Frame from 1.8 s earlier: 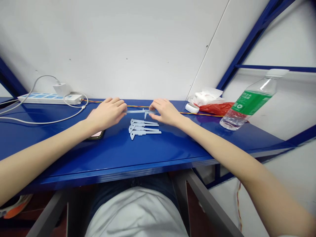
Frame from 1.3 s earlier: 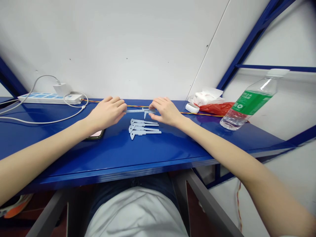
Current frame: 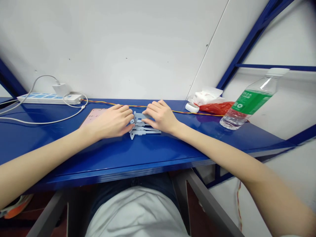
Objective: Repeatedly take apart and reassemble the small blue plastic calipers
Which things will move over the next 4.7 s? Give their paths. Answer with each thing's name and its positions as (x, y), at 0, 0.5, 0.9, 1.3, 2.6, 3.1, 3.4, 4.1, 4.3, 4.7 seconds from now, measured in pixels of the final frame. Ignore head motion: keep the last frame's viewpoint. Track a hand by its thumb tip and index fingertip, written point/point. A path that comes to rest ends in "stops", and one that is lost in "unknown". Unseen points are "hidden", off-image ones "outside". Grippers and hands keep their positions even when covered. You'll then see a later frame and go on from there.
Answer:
light blue plastic caliper body: (141, 117) (140, 120) (138, 112) (145, 116) (142, 112) (129, 115) stops
light blue caliper sliding jaw: (141, 117) (139, 120) (141, 113) (142, 115) (141, 112) (149, 114) hidden hidden hidden hidden
light blue plastic caliper: (141, 121) (141, 121) (141, 121) (141, 121) (141, 121) (141, 121) (141, 120) (137, 116) (136, 110) (131, 106)
left hand: (134, 124)/(130, 121) (131, 122)/(129, 122) (124, 114)/(126, 112) (129, 119)/(129, 120) (134, 114)/(129, 119) (121, 109)/(116, 113) (125, 114)/(122, 116) (131, 113)/(125, 118) (132, 109)/(125, 115) (123, 105)/(117, 111)
right hand: (141, 118)/(144, 115) (139, 122)/(142, 120) (142, 116)/(145, 114) (141, 117)/(145, 117) (142, 115)/(143, 113) (150, 113)/(152, 112) (141, 121)/(144, 121) (138, 117)/(138, 115) (139, 113)/(139, 111) (153, 112)/(153, 109)

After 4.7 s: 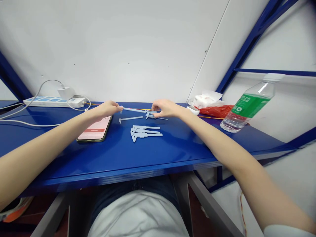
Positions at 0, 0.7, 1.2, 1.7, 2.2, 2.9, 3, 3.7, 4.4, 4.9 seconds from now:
light blue plastic caliper: (133, 110) (131, 115) (130, 118) hidden hidden hidden hidden hidden hidden hidden
light blue plastic caliper: (144, 127) (143, 124) (136, 110) hidden hidden hidden hidden hidden hidden hidden
light blue plastic caliper: (144, 131) (144, 131) (144, 131) (142, 130) (143, 125) (137, 116) (137, 110) hidden hidden hidden
light blue plastic caliper: (146, 135) (146, 135) (146, 135) (146, 135) (146, 135) (146, 135) (146, 135) (145, 133) (138, 110) hidden
left hand: (125, 108)/(120, 114) (134, 119)/(129, 123) (126, 111)/(121, 116) (126, 116)/(122, 119) (130, 120)/(126, 124) (136, 113)/(129, 119) (131, 111)/(124, 117) (130, 120)/(123, 124) (127, 111)/(118, 117) (135, 126)/(132, 113)
right hand: (154, 115)/(154, 113) (144, 125)/(144, 125) (153, 114)/(152, 112) (139, 133)/(141, 131) (143, 125)/(143, 126) (144, 117)/(144, 114) (149, 115)/(148, 113) (144, 135)/(145, 133) (157, 113)/(156, 111) (161, 123)/(154, 111)

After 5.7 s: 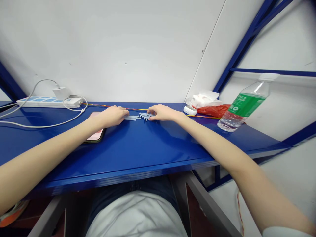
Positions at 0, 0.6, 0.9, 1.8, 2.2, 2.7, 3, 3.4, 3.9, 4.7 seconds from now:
left hand: (123, 116)/(126, 117) (122, 118)/(121, 115) (122, 117)/(121, 116) (124, 117)/(123, 118) (122, 117)/(121, 119) (125, 115)/(123, 116) (127, 115)/(123, 117) (127, 115)/(123, 117) (125, 112)/(121, 114) (129, 115)/(125, 116)
right hand: (149, 119)/(147, 115) (152, 118)/(150, 114) (151, 119)/(151, 115) (150, 117)/(150, 114) (148, 122)/(148, 119) (147, 118)/(145, 115) (145, 117)/(144, 114) (144, 116)/(142, 114) (145, 112)/(144, 110) (138, 117)/(138, 113)

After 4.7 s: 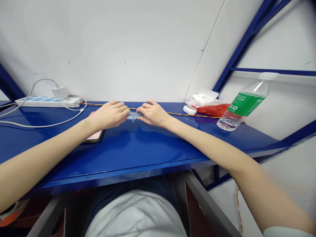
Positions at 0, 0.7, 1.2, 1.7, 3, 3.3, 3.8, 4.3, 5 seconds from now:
light blue plastic caliper: (135, 115) (134, 114) (135, 112) (137, 117) (139, 116) (141, 123) stops
left hand: (128, 115)/(124, 116) (124, 115)/(121, 112) (125, 116)/(117, 115) (130, 120)/(124, 122) (127, 121)/(126, 121) (120, 118)/(119, 115) (121, 116)/(122, 116) (120, 115)/(119, 117) (118, 110)/(117, 110)
right hand: (137, 117)/(137, 113) (140, 115)/(141, 112) (139, 115)/(141, 112) (137, 119)/(138, 116) (138, 120)/(141, 118) (138, 125)/(142, 122) (152, 117)/(151, 116) (152, 116)/(150, 115) (150, 110)/(147, 109)

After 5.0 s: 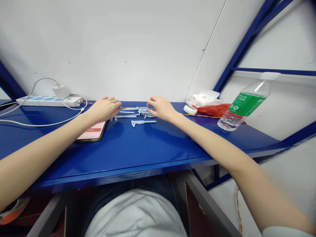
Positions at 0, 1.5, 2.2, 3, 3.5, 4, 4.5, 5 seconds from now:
light blue plastic caliper: (134, 109) (137, 115) (137, 116) (138, 109) (141, 124) (143, 128) stops
left hand: (119, 109)/(118, 109) (128, 116)/(126, 114) (128, 117)/(127, 115) (120, 112)/(120, 111) (120, 117)/(120, 114) (119, 114)/(117, 116) (119, 114)/(117, 114) (118, 112)/(116, 112)
right hand: (150, 109)/(148, 108) (142, 116)/(141, 114) (141, 117)/(141, 115) (144, 113)/(144, 112) (144, 124)/(145, 123) (155, 113)/(153, 114) (154, 111)/(153, 114) (150, 107)/(150, 109)

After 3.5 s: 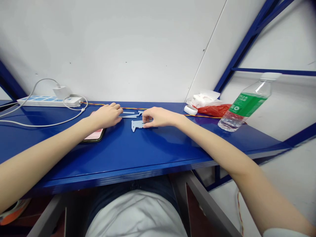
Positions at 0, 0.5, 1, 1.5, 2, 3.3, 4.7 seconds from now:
light blue plastic caliper: hidden hidden hidden (133, 109) (136, 114) (139, 118) (139, 125)
left hand: (120, 117)/(121, 115) (119, 114)/(117, 117) (119, 115)/(118, 115) (118, 113)/(116, 112) (125, 116)/(124, 114) (129, 118)/(129, 115) (119, 118)/(118, 121)
right hand: (144, 125)/(146, 124) (155, 113)/(153, 114) (155, 112)/(154, 114) (151, 107)/(150, 110) (144, 112)/(144, 113) (141, 118)/(142, 116) (145, 123)/(147, 123)

